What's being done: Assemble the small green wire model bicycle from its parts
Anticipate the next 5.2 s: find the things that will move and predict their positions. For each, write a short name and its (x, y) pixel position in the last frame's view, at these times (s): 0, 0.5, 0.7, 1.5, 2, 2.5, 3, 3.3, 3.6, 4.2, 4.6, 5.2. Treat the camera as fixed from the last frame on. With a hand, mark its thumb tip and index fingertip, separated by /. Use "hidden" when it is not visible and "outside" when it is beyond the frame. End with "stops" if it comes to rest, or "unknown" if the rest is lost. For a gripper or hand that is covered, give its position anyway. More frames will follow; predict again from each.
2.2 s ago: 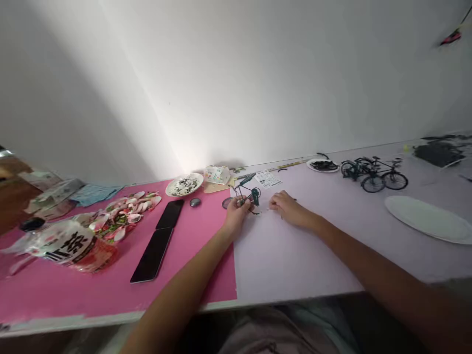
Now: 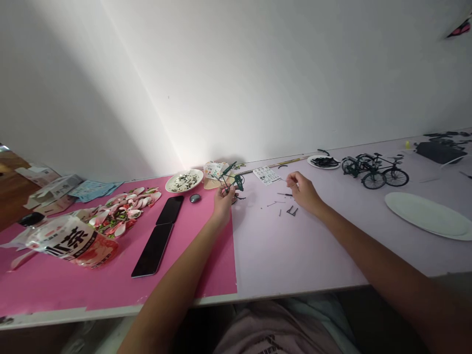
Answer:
small green model bicycle frame: (232, 180) (249, 186) (252, 188) (254, 190) (249, 189) (242, 187) (223, 181) (231, 184) (236, 186) (246, 188) (249, 190) (250, 191)
left hand: (237, 185)/(230, 187) (256, 196)/(246, 194) (259, 198)/(248, 196) (262, 200)/(251, 198) (263, 204)/(249, 197) (255, 200)/(242, 194) (236, 190)/(226, 186) (243, 193)/(232, 188) (247, 197)/(237, 192) (257, 203)/(246, 196) (261, 206)/(249, 197) (260, 206)/(250, 197)
right hand: (287, 179)/(289, 183) (263, 205)/(266, 211) (262, 206)/(267, 212) (263, 203)/(266, 208) (271, 194)/(274, 196) (288, 182)/(287, 184) (276, 205)/(278, 208) (280, 214)/(280, 215) (277, 211)/(281, 216) (265, 204)/(265, 205) (264, 204)/(264, 205) (264, 206)/(263, 209)

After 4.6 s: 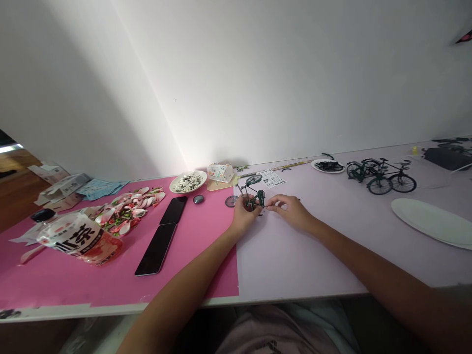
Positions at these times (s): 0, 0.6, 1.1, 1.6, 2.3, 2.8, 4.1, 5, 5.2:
small green model bicycle frame: (252, 192) (253, 193) (255, 194) (256, 195) (260, 196) (260, 197) (262, 200) stops
left hand: (264, 208)/(252, 199) (264, 209)/(253, 199) (264, 210)/(255, 200) (264, 210)/(256, 201) (268, 212)/(260, 203) (268, 212)/(260, 203) (269, 214)/(263, 205) stops
right hand: (267, 206)/(267, 208) (267, 209)/(266, 211) (267, 210)/(269, 212) (267, 210)/(271, 213) (269, 210)/(281, 216) (268, 211)/(281, 217) (267, 212)/(279, 221) stops

